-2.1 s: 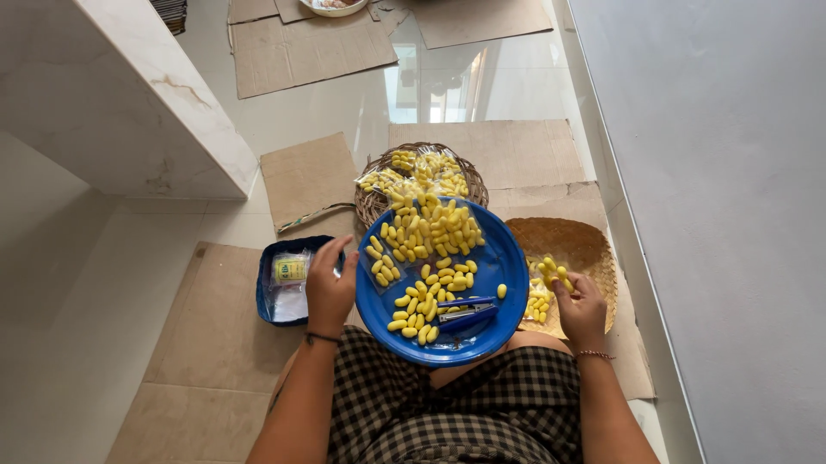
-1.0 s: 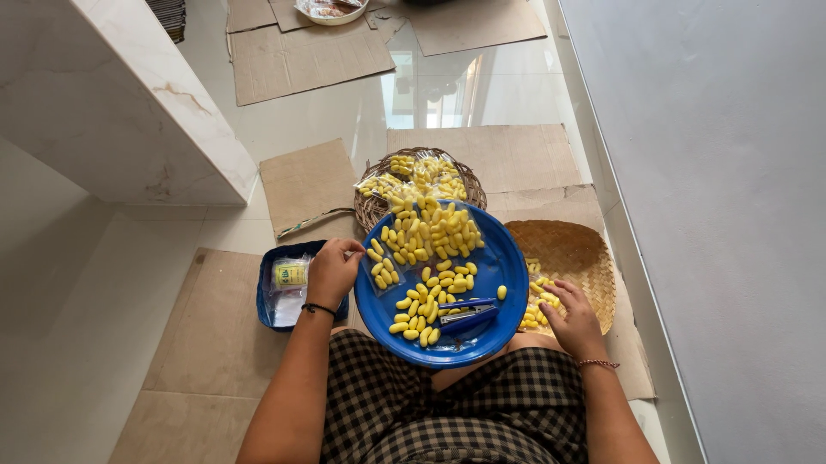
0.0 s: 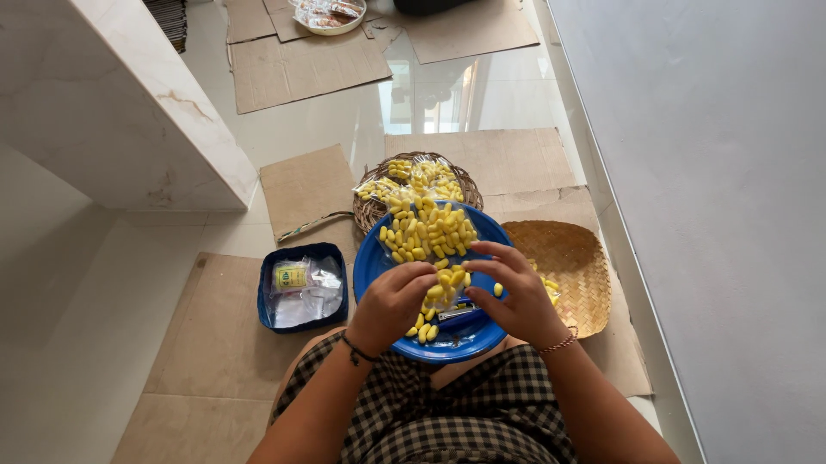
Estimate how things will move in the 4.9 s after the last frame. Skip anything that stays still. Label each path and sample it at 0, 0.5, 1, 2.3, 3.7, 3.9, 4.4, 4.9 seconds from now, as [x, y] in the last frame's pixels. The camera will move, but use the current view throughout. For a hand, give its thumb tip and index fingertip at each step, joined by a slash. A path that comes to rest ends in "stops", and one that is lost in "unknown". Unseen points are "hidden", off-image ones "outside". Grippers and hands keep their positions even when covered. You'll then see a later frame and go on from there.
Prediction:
small clear packet of yellow sweets: [445, 287] [449, 294] [443, 299] [449, 314] [441, 316] [430, 316] [420, 308] [419, 303]
left hand: [430, 283]/[443, 278] [441, 283]/[451, 280] [457, 304]/[452, 272] [446, 290]/[448, 286] [448, 294]/[448, 288] [439, 292]/[438, 288] [427, 288]/[426, 284] [433, 292]/[430, 287]
right hand: [468, 291]/[464, 265] [458, 299]/[456, 283] [456, 298]/[454, 283] [464, 290]/[461, 291] [454, 288]/[452, 290] [467, 278]/[463, 279] [452, 325]/[451, 293] [456, 323]/[459, 277]

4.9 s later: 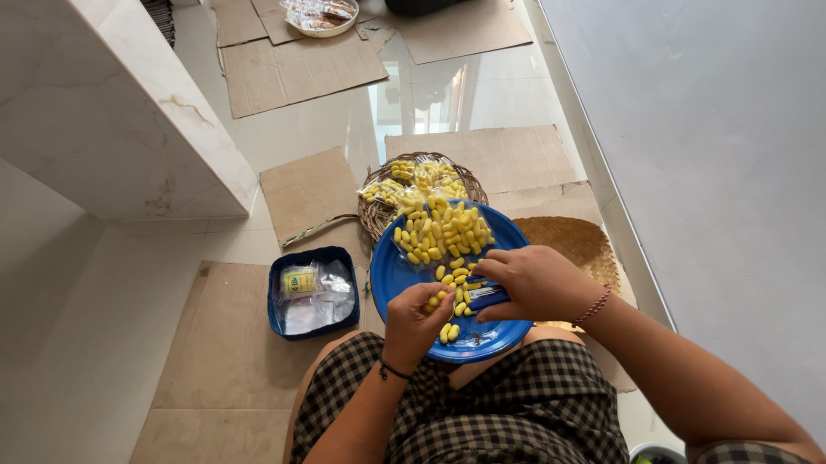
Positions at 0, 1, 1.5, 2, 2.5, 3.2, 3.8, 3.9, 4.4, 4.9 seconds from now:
small clear packet of yellow sweets: [439, 303] [447, 307] [447, 307] [447, 304] [449, 305] [450, 307] [446, 297] [445, 290] [437, 284] [441, 284]
blue stapler: [489, 296] [481, 301] [482, 298] [484, 298] [480, 301] [480, 301] [483, 294] [485, 286] [469, 328] [470, 321]
left hand: [454, 292]/[450, 286] [463, 297]/[461, 293] [463, 296]/[464, 288] [462, 295]/[462, 286] [463, 300]/[465, 291] [467, 311]/[464, 286] [457, 299]/[456, 285] [452, 296]/[449, 281] [441, 286]/[434, 273] [442, 285]/[435, 278]
right hand: [479, 321]/[479, 275] [478, 310]/[473, 286] [476, 305]/[475, 284] [478, 315]/[472, 279] [477, 313]/[467, 283] [477, 311]/[472, 287] [474, 308]/[473, 276] [473, 307]/[476, 269] [458, 343]/[453, 305] [457, 336]/[453, 300]

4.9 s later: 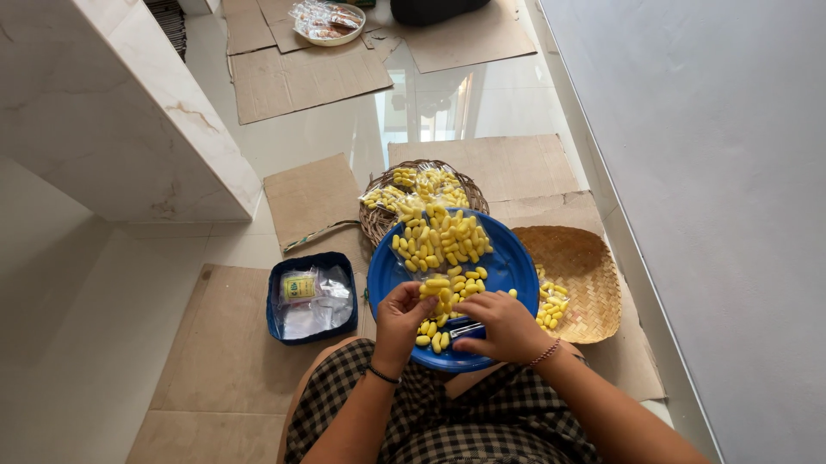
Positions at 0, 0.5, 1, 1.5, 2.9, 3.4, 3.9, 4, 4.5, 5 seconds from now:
small clear packet of yellow sweets: [438, 294] [461, 304] [477, 327] [478, 325] [545, 308] stops
small clear packet of yellow sweets: hidden hidden hidden hidden [468, 238] [467, 242] [476, 241] [477, 251] [438, 322] [449, 340]
left hand: [440, 295]/[433, 287] [481, 318]/[462, 278] [501, 327]/[510, 323] [508, 328]/[514, 323] [418, 303]/[414, 289] [422, 312]/[422, 301] [429, 314]/[427, 301] [434, 312]/[425, 289] [433, 301]/[429, 287] [441, 312]/[434, 304]
right hand: [454, 346]/[450, 310] [468, 324]/[472, 314] [484, 349]/[477, 323] [483, 335]/[478, 342] [553, 280]/[557, 265] [473, 218]/[472, 218] [485, 225]/[485, 230] [484, 235]/[484, 239] [444, 310]/[443, 292] [447, 309]/[448, 316]

